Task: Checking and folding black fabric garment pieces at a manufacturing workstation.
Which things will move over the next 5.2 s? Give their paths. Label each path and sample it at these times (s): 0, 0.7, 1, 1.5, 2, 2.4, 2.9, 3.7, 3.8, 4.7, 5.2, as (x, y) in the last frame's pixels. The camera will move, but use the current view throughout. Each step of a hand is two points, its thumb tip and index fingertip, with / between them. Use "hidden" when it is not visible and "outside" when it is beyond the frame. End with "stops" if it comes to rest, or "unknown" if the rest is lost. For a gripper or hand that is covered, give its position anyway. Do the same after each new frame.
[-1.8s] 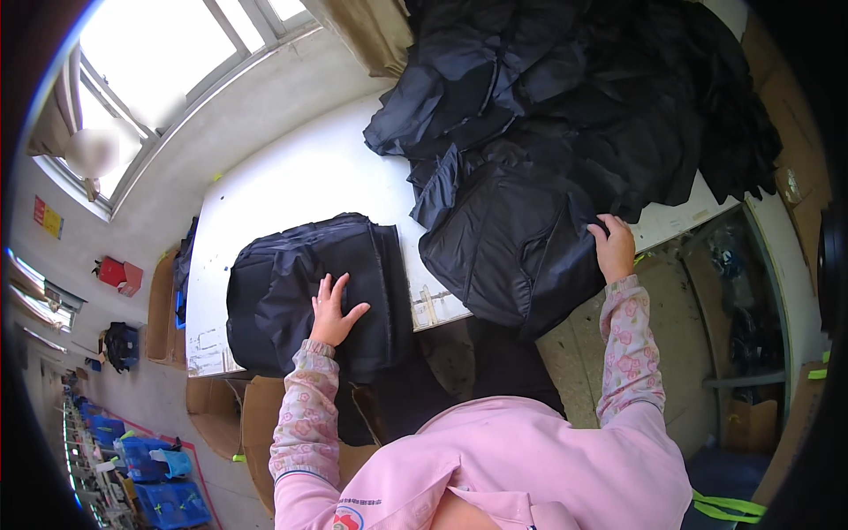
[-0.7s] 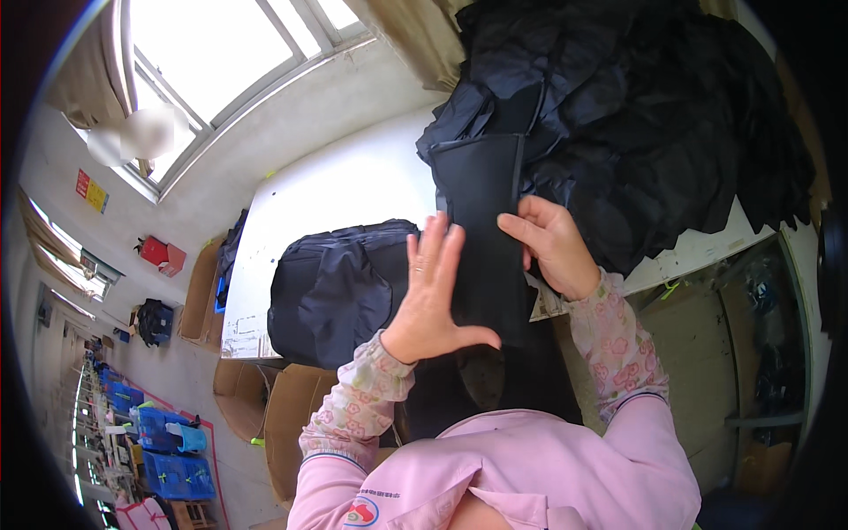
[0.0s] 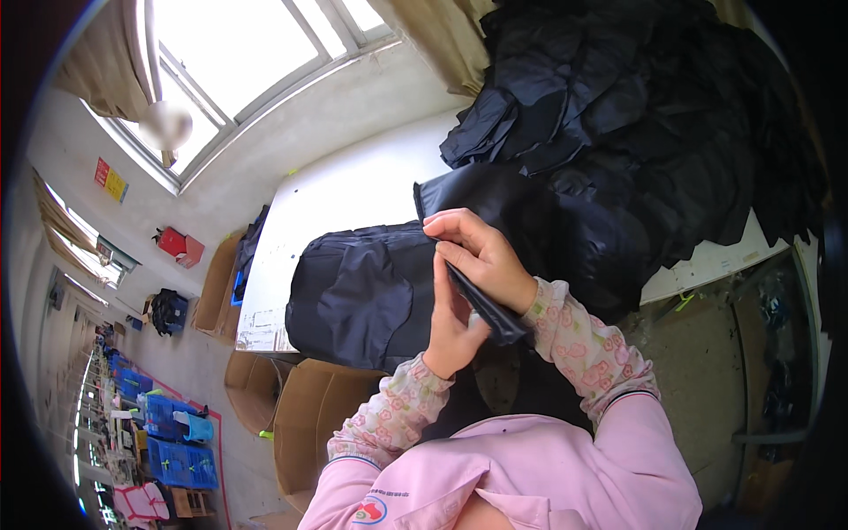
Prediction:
black fabric panel with lining: (497, 238) (489, 280) (470, 247) (510, 281) (476, 301) (481, 313) (487, 315) (439, 277) (436, 291) (451, 192) (449, 184)
left hand: (491, 312)/(441, 247) (473, 313)/(467, 281) (411, 261)/(410, 244) (457, 314)/(476, 292) (432, 282)/(458, 255) (420, 247)/(434, 249) (414, 254)/(418, 258) (433, 269)/(465, 251) (355, 275)/(374, 262) (531, 357)/(538, 286) (445, 249)/(431, 237)
right hand: (443, 250)/(433, 234) (462, 223)/(470, 207) (467, 303)/(477, 268) (541, 162)/(536, 153) (498, 239)/(493, 213) (490, 270)/(490, 251) (524, 250)/(532, 236) (493, 228)/(502, 225) (521, 265)/(532, 260) (394, 50)/(394, 54) (481, 72)/(485, 70)

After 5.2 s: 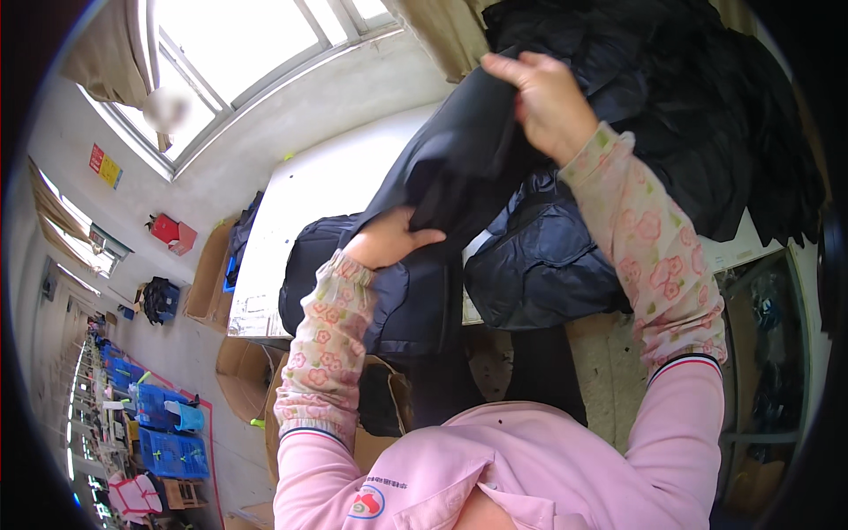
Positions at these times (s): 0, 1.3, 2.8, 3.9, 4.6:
black fabric panel with lining: (450, 166) (350, 272) stops
black fabric panel with lining: (543, 269) (543, 269) (519, 228) (475, 230) (517, 269)
left hand: (443, 232)/(429, 221) (264, 256)/(248, 240) (469, 231)/(477, 208) (419, 212)/(428, 200) (479, 340)/(479, 306)
right hand: (487, 58)/(489, 57) (422, 275)/(439, 247) (617, 255)/(611, 203) (467, 277)/(467, 259) (569, 159)/(573, 144)

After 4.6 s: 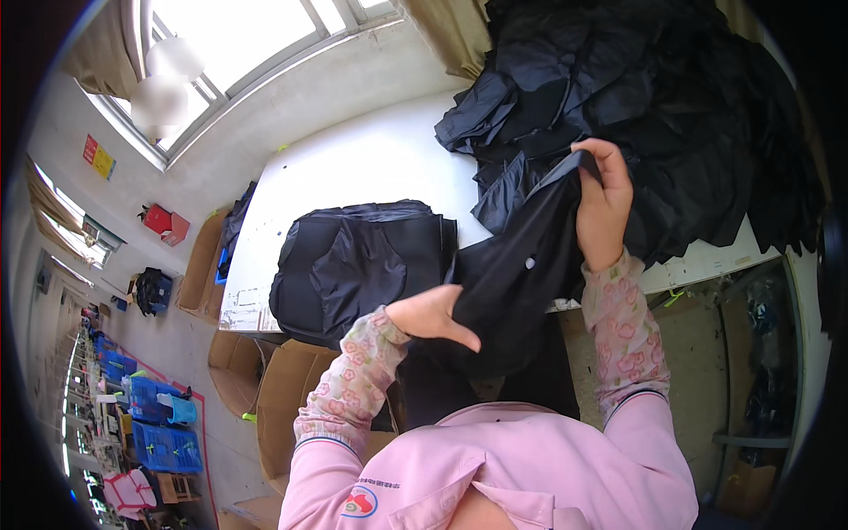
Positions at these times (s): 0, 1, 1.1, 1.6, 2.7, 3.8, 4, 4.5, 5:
black fabric panel with lining: (517, 278) (501, 301) (508, 292) (510, 191) (514, 210) (365, 201) (343, 187) (371, 272) (358, 266)
left hand: (473, 343)/(474, 307) (422, 232)/(428, 224) (434, 246)/(439, 237) (459, 273)/(501, 256) (495, 180)/(487, 113) (444, 281)/(470, 270) (303, 263)/(313, 252) (325, 271)/(299, 247) (408, 297)/(394, 267)
right hand: (574, 162)/(579, 146) (533, 226)/(535, 213) (537, 207)/(540, 198) (585, 80)/(565, 88) (523, 164)/(520, 141) (253, 109)/(270, 96) (267, 95)/(278, 52) (433, 295)/(452, 275) (607, 224)/(616, 208)

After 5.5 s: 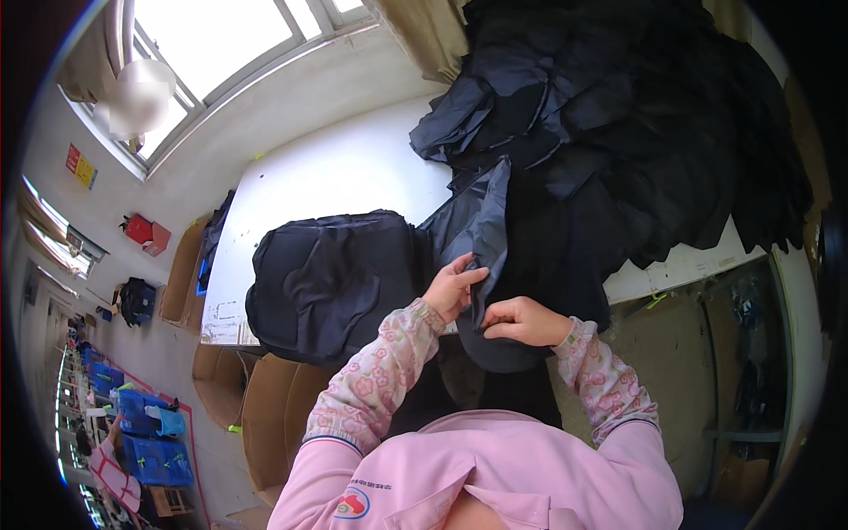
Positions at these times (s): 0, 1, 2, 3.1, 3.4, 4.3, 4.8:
black fabric panel with lining: (517, 265) (534, 307) (491, 332) (495, 312) (520, 253) (459, 298) (544, 205)
left hand: (487, 268)/(487, 255) (467, 305)/(449, 237) (446, 302)/(485, 282) (434, 260)/(439, 231) (429, 272)/(434, 272) (296, 254)/(362, 255) (399, 169)/(370, 115)
right hand: (495, 322)/(489, 313) (554, 283)/(539, 282) (554, 235)/(559, 224) (545, 271)/(555, 261) (585, 176)/(582, 174) (563, 241)/(569, 239) (518, 124)/(509, 114)

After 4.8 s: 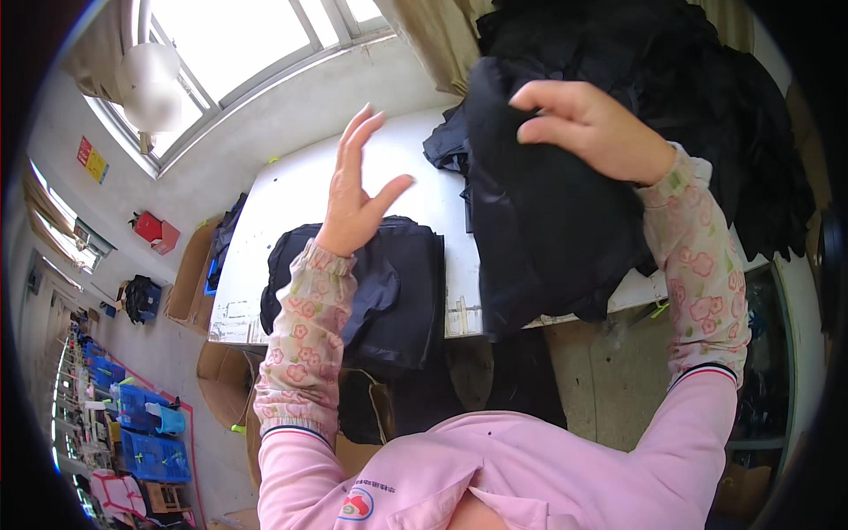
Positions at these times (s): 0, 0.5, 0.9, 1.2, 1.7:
black fabric panel with lining: (550, 212) (466, 205) (510, 229) (498, 206) (298, 159)
left hand: (413, 176)/(386, 123) (443, 141)/(422, 128) (474, 143)/(453, 118) (408, 217)/(410, 219) (328, 265)/(351, 252)
right hand: (528, 135)/(518, 126) (617, 175)/(623, 173) (507, 179)/(496, 142) (401, 125)/(412, 125) (207, 26)/(210, 53)

